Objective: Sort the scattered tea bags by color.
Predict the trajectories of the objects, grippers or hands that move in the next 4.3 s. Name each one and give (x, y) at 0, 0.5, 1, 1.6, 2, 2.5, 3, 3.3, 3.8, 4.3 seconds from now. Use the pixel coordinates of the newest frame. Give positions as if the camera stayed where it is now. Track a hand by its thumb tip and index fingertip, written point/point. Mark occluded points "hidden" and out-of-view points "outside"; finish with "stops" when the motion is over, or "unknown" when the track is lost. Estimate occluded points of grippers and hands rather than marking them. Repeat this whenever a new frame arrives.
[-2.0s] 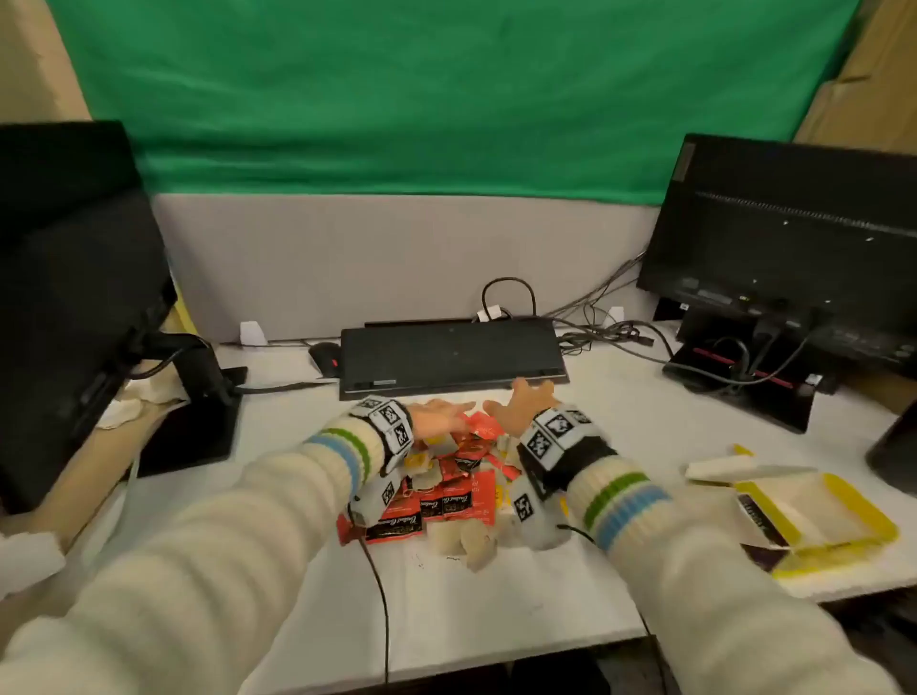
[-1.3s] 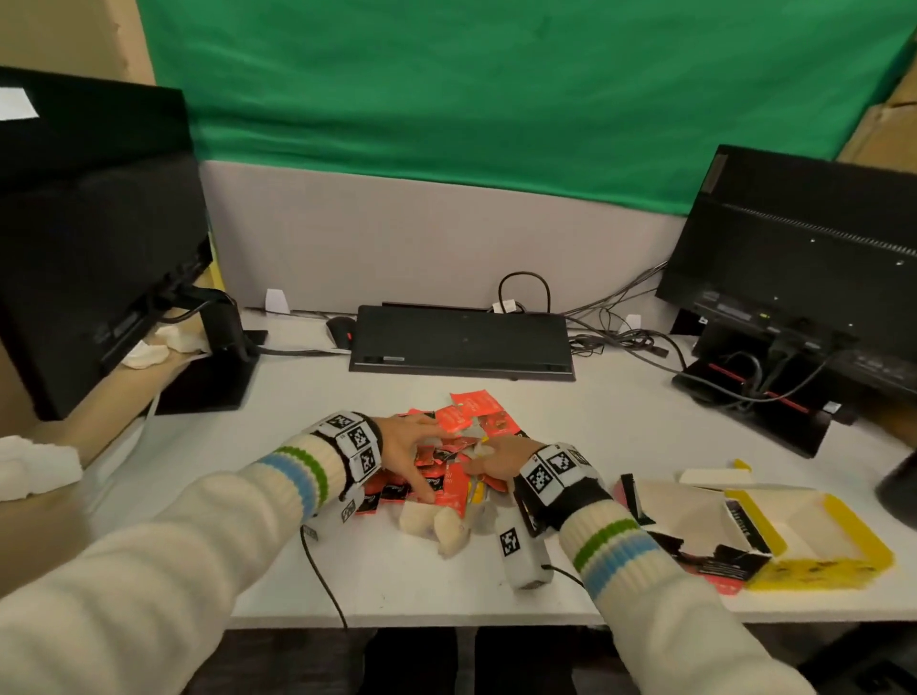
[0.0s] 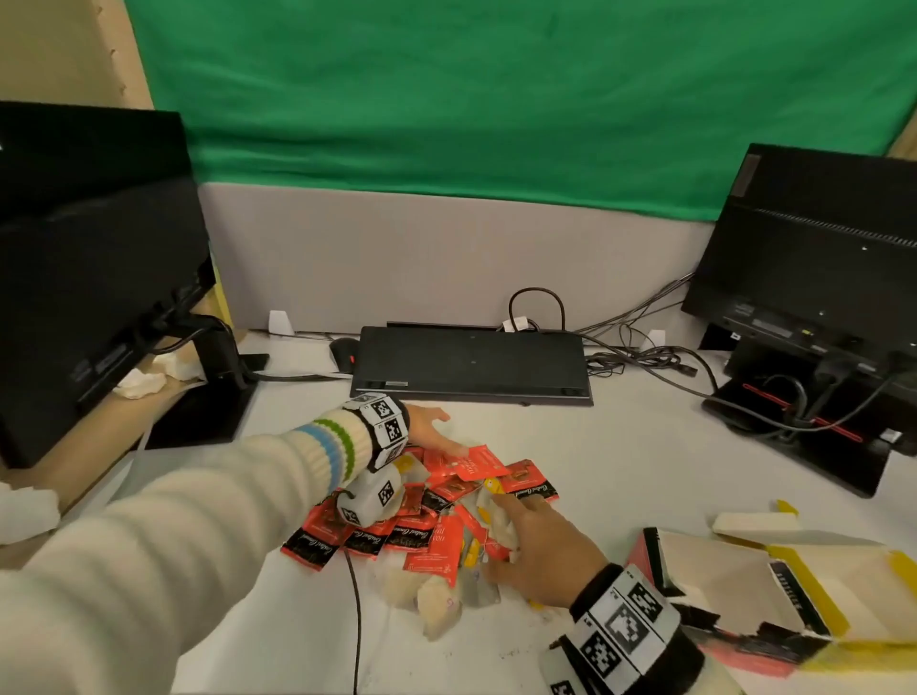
red tea packet: (437, 461) (436, 459) (403, 402) stops
red and black tea packet: hidden hidden (393, 460) (400, 456) (366, 413) (353, 419) stops
bunch of yellow-tagged tea bags: hidden hidden hidden hidden hidden hidden (534, 560) (573, 463) (602, 484) (602, 484)
bunch of yellow-tagged tea bags: hidden hidden (411, 466) (411, 466) (411, 466) (402, 466) (391, 465) (391, 461) (449, 420) (575, 452)
left hand: (465, 454)/(446, 417) (436, 473)/(437, 444) (410, 390)/(402, 376) (405, 448)/(400, 445) (365, 390)/(363, 390) (379, 530)/(423, 476) (395, 491)/(398, 482) (391, 466)/(399, 460) (452, 421)/(459, 410) (550, 501)/(534, 475)
right hand: (479, 561)/(485, 495) (492, 552)/(495, 500) (498, 546)/(493, 492) (516, 548)/(506, 502) (514, 550)/(509, 514) (522, 577)/(486, 503) (520, 556)/(518, 547) (561, 446)/(557, 442) (601, 441)/(590, 419) (571, 598)/(524, 545)

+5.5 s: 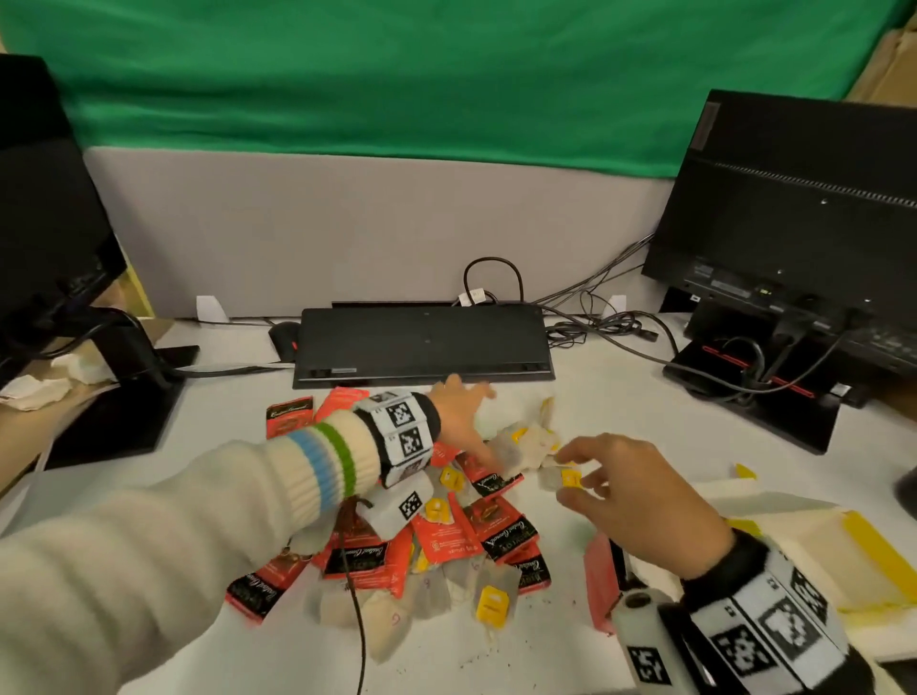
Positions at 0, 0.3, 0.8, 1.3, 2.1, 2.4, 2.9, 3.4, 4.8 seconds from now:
small bunch of red tea packets: hidden hidden hidden (454, 449) (451, 473) (466, 416) (400, 400) (300, 450) (269, 451)
red tea packet: hidden hidden (445, 540) (445, 540) (445, 540) (445, 540) (445, 540) (438, 538) (439, 466)
left hand: (505, 472)/(495, 395) (508, 532)/(493, 450) (483, 512)/(487, 433) (457, 463)/(444, 410) (462, 455)/(455, 462) (465, 393)/(471, 398) (404, 386)/(390, 372) (313, 485)/(328, 439) (427, 482)/(439, 447)
right hand: (553, 486)/(546, 455) (546, 506)/(539, 473) (496, 576)/(491, 534) (469, 528)/(484, 479) (484, 485)/(472, 491) (501, 475)/(487, 467) (464, 459)/(474, 438) (410, 586)/(436, 474) (479, 514)/(469, 495)

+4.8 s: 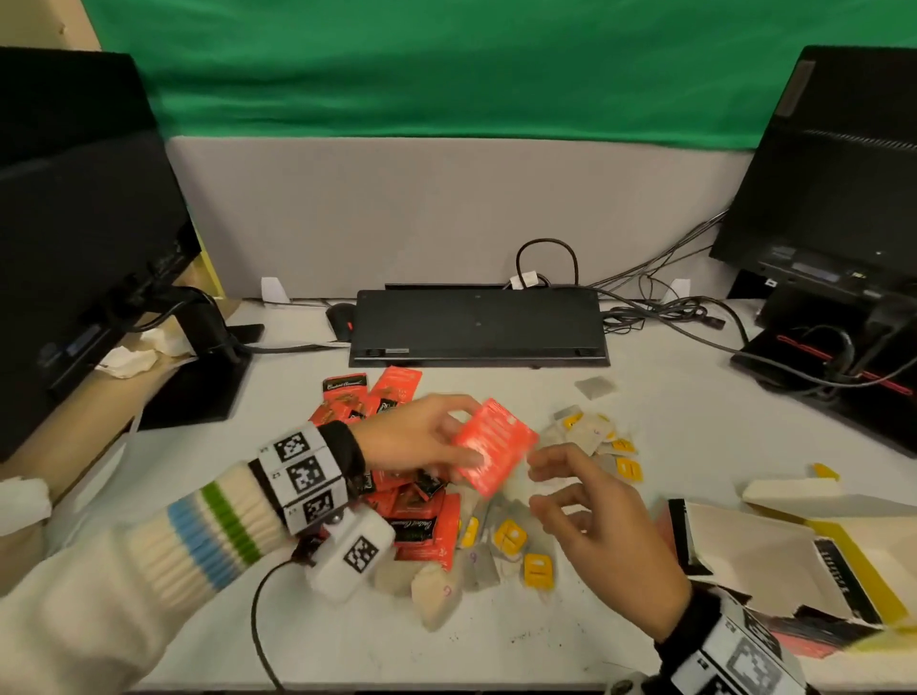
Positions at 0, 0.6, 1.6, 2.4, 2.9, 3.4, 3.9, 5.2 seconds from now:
red tea packet: (494, 446) (382, 415) hidden hidden hidden hidden hidden hidden
red tea packet: hidden hidden (417, 532) (417, 532) (417, 532) (426, 547) (429, 555) (436, 401)
left hand: (481, 461)/(493, 428) (412, 551)/(473, 465) (396, 448)/(419, 415) (353, 384)/(344, 342) (354, 547)/(403, 462) (372, 521)/(389, 462) (320, 406)/(302, 354) (332, 529)/(347, 427)
right hand: (535, 495)/(526, 475) (466, 575)/(463, 472) (502, 465)/(507, 422) (538, 427)/(524, 423) (420, 542)/(418, 494) (428, 511)/(429, 507) (422, 529)/(426, 519) (454, 521)/(455, 439)

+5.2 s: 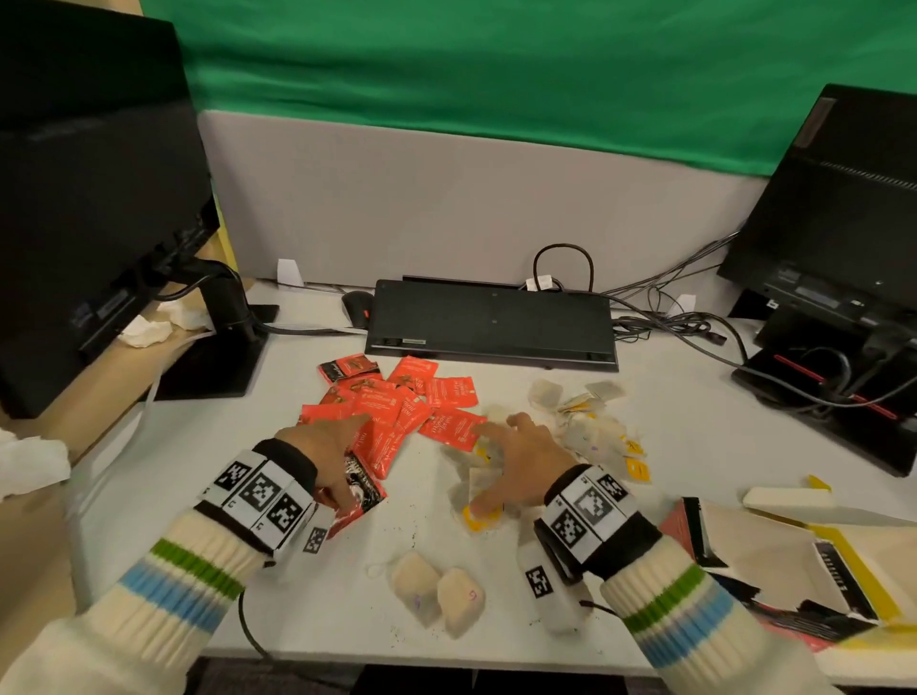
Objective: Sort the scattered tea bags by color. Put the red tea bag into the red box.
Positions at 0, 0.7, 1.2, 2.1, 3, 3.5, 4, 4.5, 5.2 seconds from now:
red and black tea box: (767, 570) (767, 570) (767, 570) (772, 569) (608, 481) (605, 473) (603, 486) (616, 516) (629, 564)
left hand: (352, 508)/(366, 411) (474, 595)/(484, 501) (448, 597)/(462, 562) (576, 420)/(581, 364) (449, 400)/(432, 357) (468, 434)/(453, 388) (434, 382)/(421, 358) (417, 397)/(407, 405) (262, 522)/(278, 444)
right hand: (473, 507)/(474, 429) (574, 412)/(561, 369) (548, 534)/(529, 528) (735, 592)/(715, 529) (587, 523)/(547, 484) (556, 541)/(540, 504) (567, 521)/(547, 492) (570, 516)/(548, 489) (583, 518)/(564, 488)

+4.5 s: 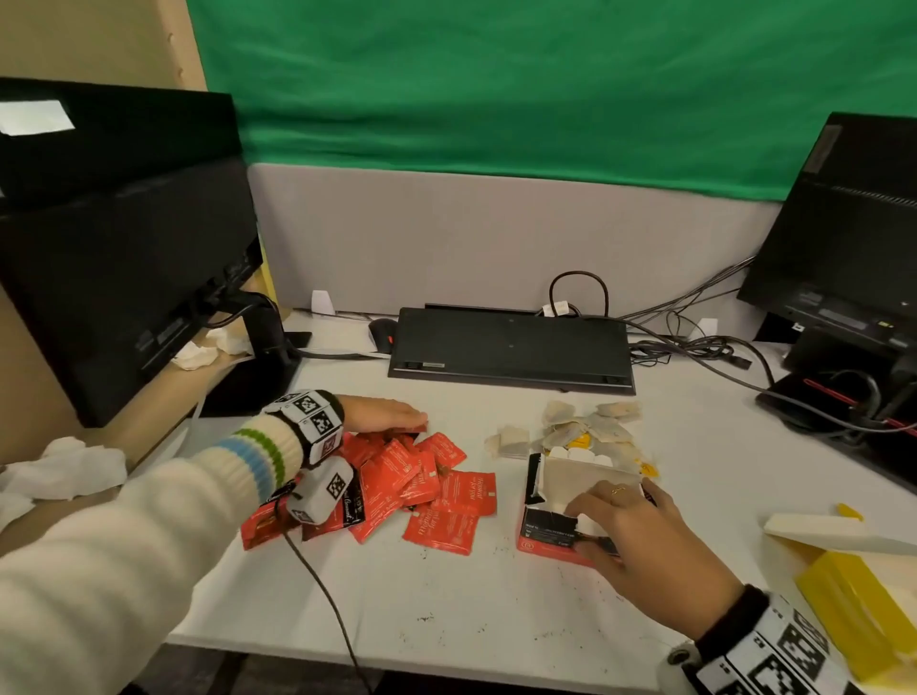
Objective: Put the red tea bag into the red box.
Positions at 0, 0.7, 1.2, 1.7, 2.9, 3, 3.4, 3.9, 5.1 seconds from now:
red and black tea box: (585, 510) (590, 550) (562, 536) stops
stack of red and black tea packets: hidden (276, 509) (311, 488) (350, 492) (515, 463) (522, 465) (534, 452) (522, 477) (519, 478)
left hand: (433, 416)/(424, 425) (287, 530)/(305, 459) (311, 487)/(315, 453) (361, 520)/(367, 443) (511, 427)/(518, 410) (514, 432)/(520, 412) (512, 445)/(494, 400) (524, 444)/(523, 437) (547, 456)/(525, 408)
right hand: (573, 530)/(553, 505) (586, 533)/(569, 504) (598, 511)/(582, 484) (587, 525)/(572, 501) (526, 490)/(528, 458) (535, 489)/(529, 464) (568, 460)/(564, 434) (545, 486)/(563, 492) (543, 483)/(541, 482)

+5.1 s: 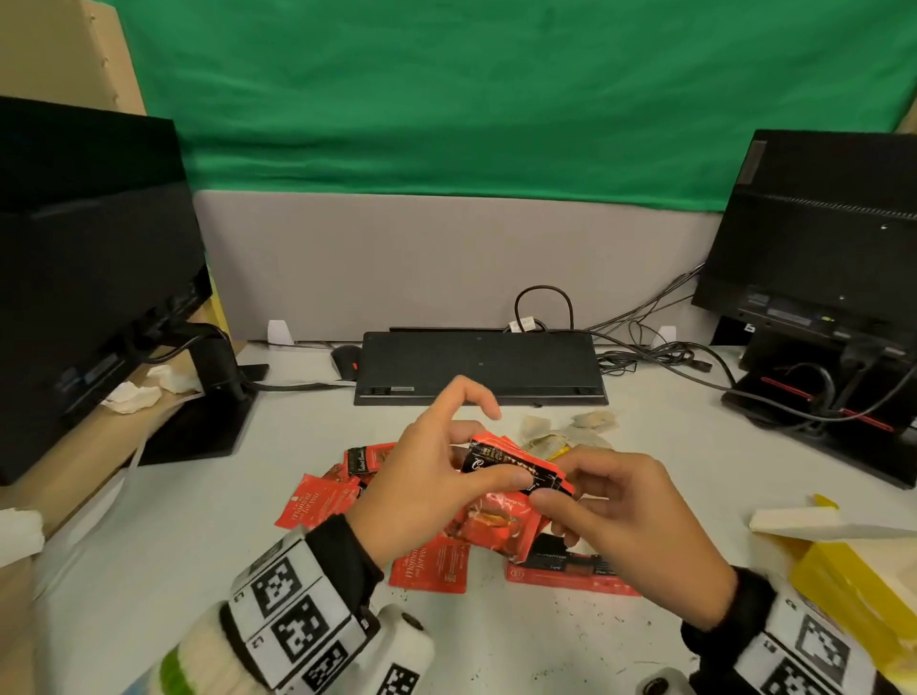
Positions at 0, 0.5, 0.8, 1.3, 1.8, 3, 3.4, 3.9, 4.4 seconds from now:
red and black tea box: (566, 562) (566, 562) (566, 562) (588, 540) (592, 549) (612, 563) stops
stack of red and black tea packets: (504, 494) (500, 514) (515, 500) (593, 465) (595, 517) hidden hidden hidden hidden
bunch of red tea packets: hidden hidden hidden (359, 522) (359, 522) (389, 516) (382, 513) (384, 487) (410, 466)
left hand: (532, 468)/(504, 418) (559, 490)/(582, 506) (570, 549)/(558, 514) (583, 562)/(546, 417) (561, 567)/(540, 447) (389, 547)/(424, 424) (371, 541)/(406, 468) (396, 477)/(398, 460) (419, 462)/(406, 456)
right hand: (530, 498)/(528, 497) (529, 506)/(507, 477) (553, 469)/(542, 457) (598, 452)/(609, 473) (590, 500)/(607, 513) (597, 497)/(600, 518) (591, 501)/(596, 518) (586, 498)/(590, 513) (585, 483)/(581, 497)

